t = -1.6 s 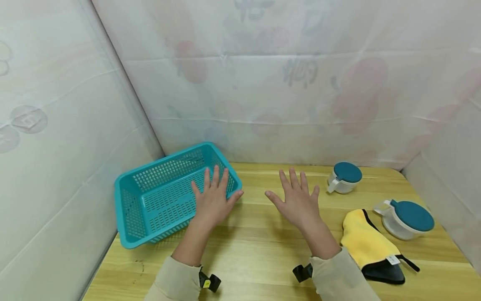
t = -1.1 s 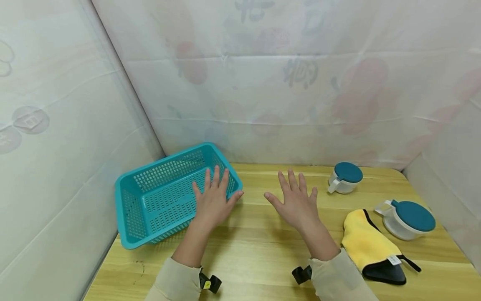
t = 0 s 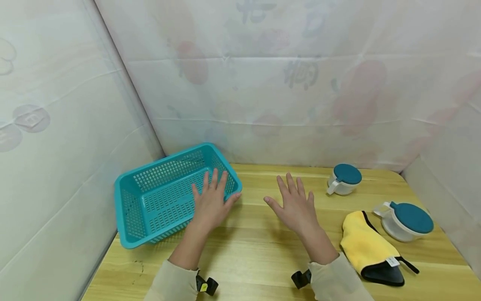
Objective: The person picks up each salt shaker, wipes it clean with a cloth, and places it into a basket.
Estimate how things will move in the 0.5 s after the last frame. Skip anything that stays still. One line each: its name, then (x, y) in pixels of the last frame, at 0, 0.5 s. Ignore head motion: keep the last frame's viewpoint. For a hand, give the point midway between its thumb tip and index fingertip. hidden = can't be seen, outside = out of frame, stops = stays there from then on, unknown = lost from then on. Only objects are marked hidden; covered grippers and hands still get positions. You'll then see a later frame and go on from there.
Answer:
left hand: (239, 182) (195, 184)

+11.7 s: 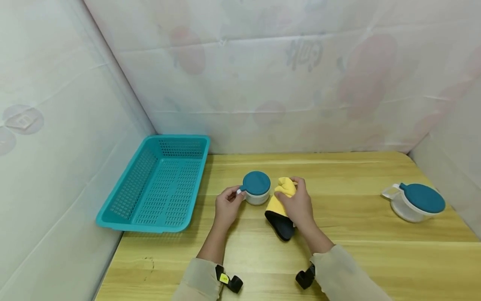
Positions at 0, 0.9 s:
yellow and black cloth: (280, 209) (268, 209)
right hand: (293, 185) (280, 193)

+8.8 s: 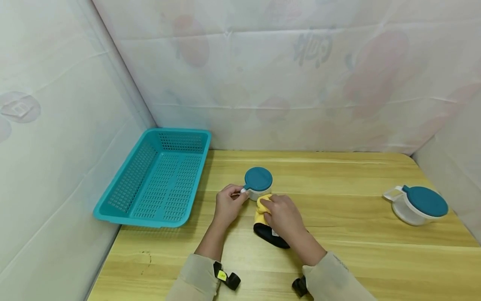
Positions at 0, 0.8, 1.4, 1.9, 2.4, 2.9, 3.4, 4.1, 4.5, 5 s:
yellow and black cloth: (266, 221) (267, 222) (270, 215) (270, 219) (270, 222) (279, 213) (276, 215) (274, 222) stops
right hand: (270, 209) (272, 210) (275, 202) (273, 207) (274, 209) (286, 197) (282, 200) (277, 209) stops

